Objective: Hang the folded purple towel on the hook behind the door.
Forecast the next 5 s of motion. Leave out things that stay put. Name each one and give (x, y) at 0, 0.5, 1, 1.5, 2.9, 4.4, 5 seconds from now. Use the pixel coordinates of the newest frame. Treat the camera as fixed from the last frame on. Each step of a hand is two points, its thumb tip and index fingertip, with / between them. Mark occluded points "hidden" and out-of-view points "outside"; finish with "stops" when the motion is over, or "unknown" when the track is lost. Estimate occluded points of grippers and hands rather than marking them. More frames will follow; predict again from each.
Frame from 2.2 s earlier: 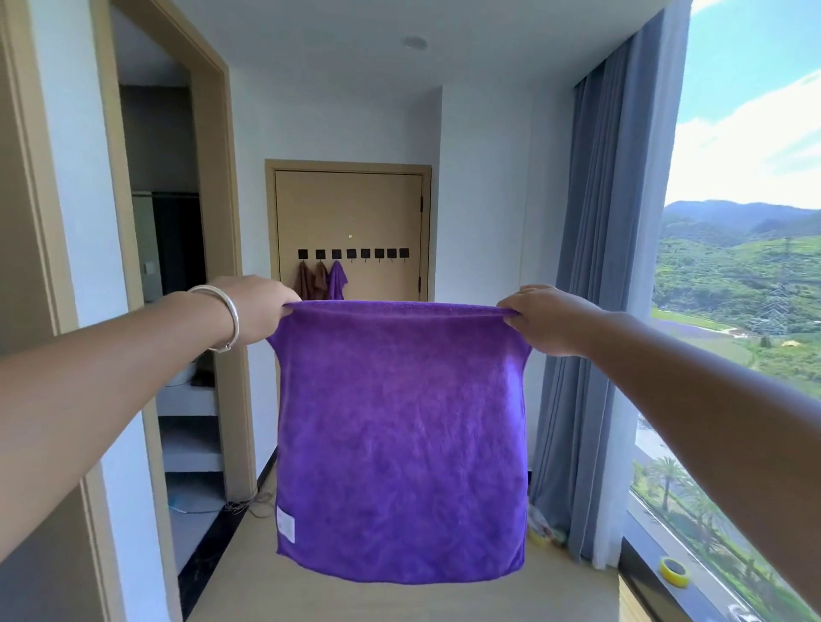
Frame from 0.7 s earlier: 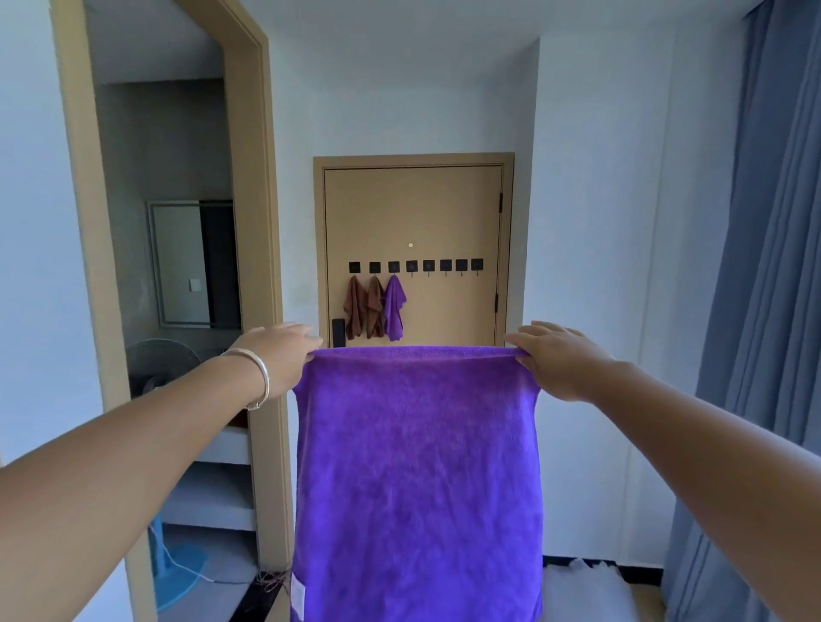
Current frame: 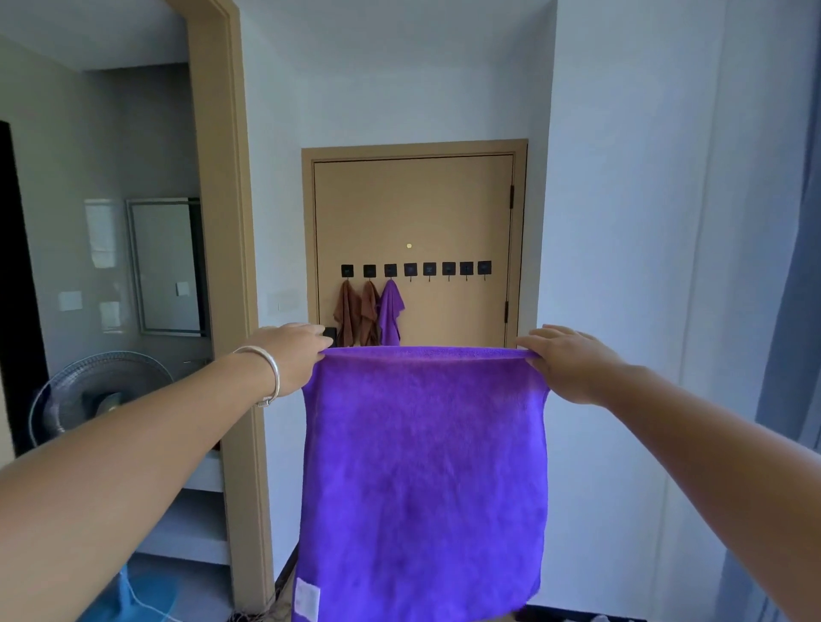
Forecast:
purple towel: (425, 485) (394, 391) (395, 365) (416, 335) (401, 300) (410, 307) (412, 306)
left hand: (306, 348)/(312, 361) (322, 314)/(328, 321) (334, 311)/(340, 316) (366, 295)/(366, 299) (370, 282)/(382, 281) (398, 307)/(402, 300) (419, 277)/(423, 271)
right hand: (526, 348)/(512, 344) (465, 307)/(461, 305) (447, 309)/(445, 305) (454, 295)/(452, 291) (434, 279)/(428, 281) (419, 307)/(415, 297) (444, 283)/(441, 280)

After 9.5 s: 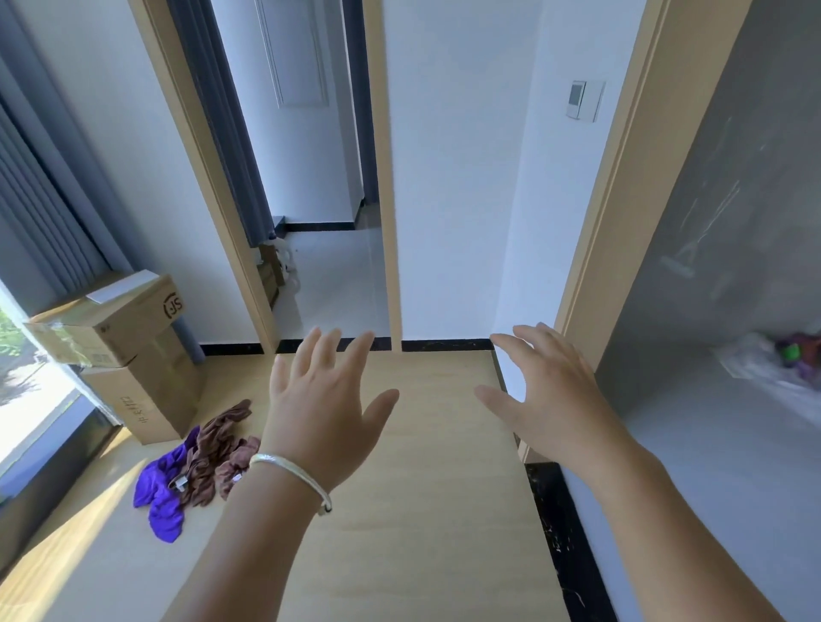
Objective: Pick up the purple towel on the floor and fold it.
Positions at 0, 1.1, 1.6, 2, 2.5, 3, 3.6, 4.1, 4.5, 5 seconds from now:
purple towel: (162, 489) (162, 489) (162, 489) (162, 489) (162, 489) (162, 489) (162, 489) (162, 489) (158, 491) (156, 453)
left hand: (398, 381)/(369, 321) (394, 212)/(376, 194) (352, 204)/(336, 192) (310, 200)/(288, 191) (235, 236)/(206, 234) (140, 310)/(110, 318) (152, 390)/(129, 399) (182, 435)/(168, 443) (187, 447)/(184, 451) (143, 453)/(140, 454)
right hand: (478, 383)/(492, 330) (435, 213)/(441, 191) (385, 202)/(385, 188) (340, 190)/(332, 180) (264, 225)/(246, 215) (184, 292)/(162, 290) (174, 365)/(155, 370) (195, 417)/(184, 418) (195, 433)/(194, 437) (140, 418)/(143, 421)

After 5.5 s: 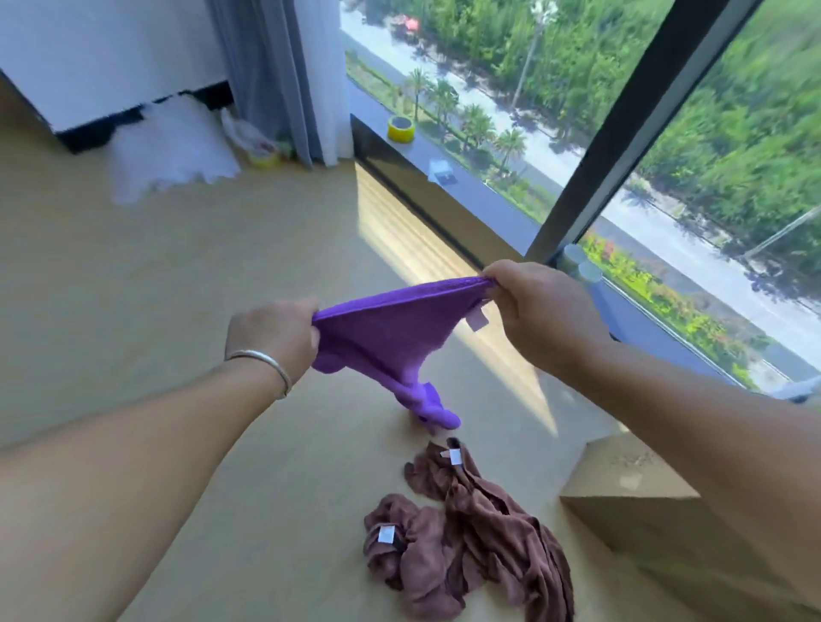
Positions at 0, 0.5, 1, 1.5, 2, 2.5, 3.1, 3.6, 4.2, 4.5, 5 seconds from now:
purple towel: (395, 340) (69, 343) outside (6, 565) outside outside (98, 551) (140, 542) (177, 503) stops
left hand: (302, 324)/(305, 325) outside outside outside outside outside outside outside (82, 527)/(61, 510) (174, 599)/(160, 567) (136, 617)/(147, 574)
right hand: (498, 285)/(486, 291) (134, 218)/(143, 240) (73, 477)/(70, 485) (131, 488)/(147, 484) outside outside/(12, 343) (235, 545)/(236, 542) (243, 512)/(253, 515) (213, 440)/(209, 422) (234, 529)/(227, 501) (250, 519)/(234, 504)

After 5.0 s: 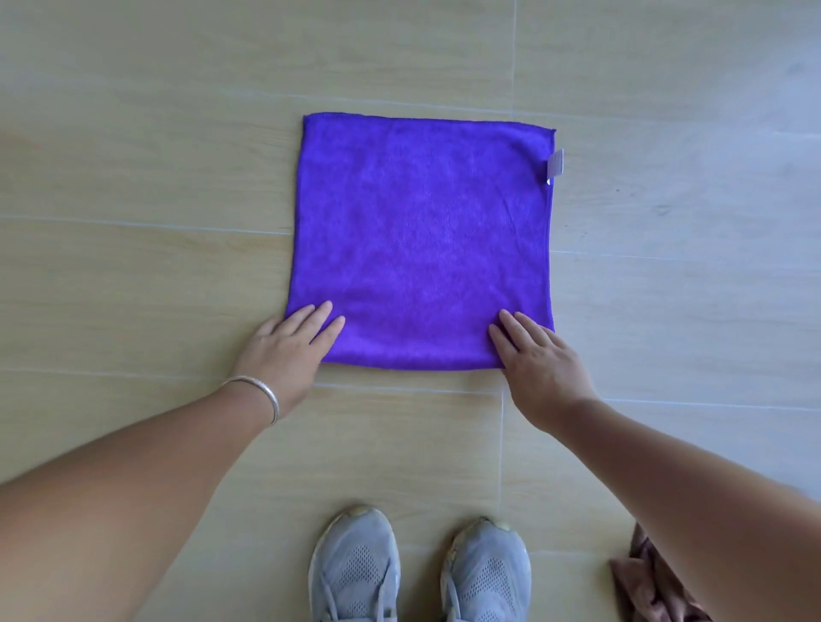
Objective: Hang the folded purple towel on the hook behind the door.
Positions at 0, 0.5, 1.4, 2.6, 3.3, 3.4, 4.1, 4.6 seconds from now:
purple towel: (423, 244) (417, 292) hidden hidden hidden hidden hidden hidden
left hand: (303, 353)/(339, 310) (162, 321)/(225, 310) unknown
right hand: (508, 361)/(493, 319) (642, 359)/(585, 323) unknown

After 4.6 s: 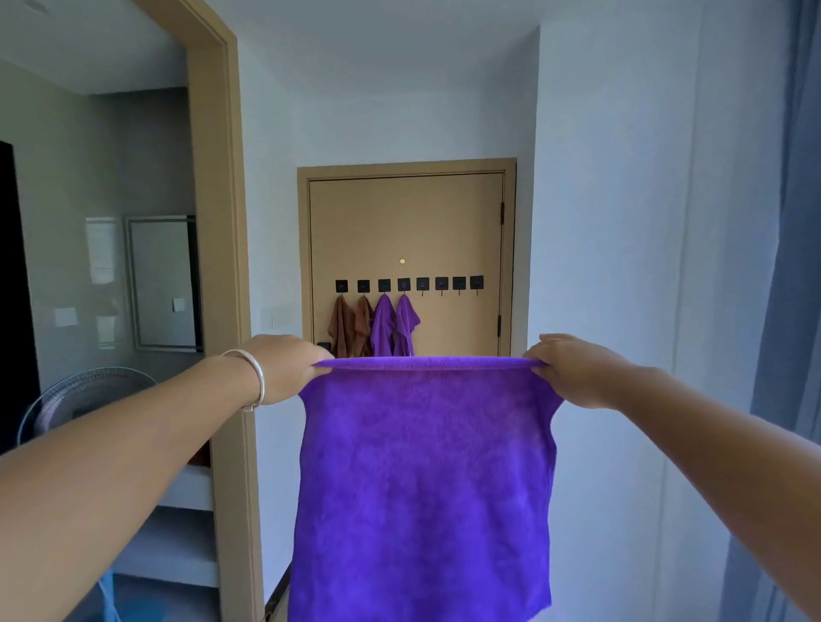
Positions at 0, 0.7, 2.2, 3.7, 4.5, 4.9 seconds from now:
purple towel: (425, 494) (430, 404) (422, 335) (416, 309) (418, 314) (421, 314)
left hand: (324, 361)/(310, 384) (363, 338)/(357, 353) (390, 314)/(386, 319) (398, 296)/(413, 288) (410, 315)/(416, 308) (410, 301)/(412, 301)
right hand: (534, 360)/(530, 376) (498, 341)/(500, 354) (464, 313)/(464, 321) (438, 298)/(430, 288) (431, 314)/(426, 304) (438, 310)/(435, 307)

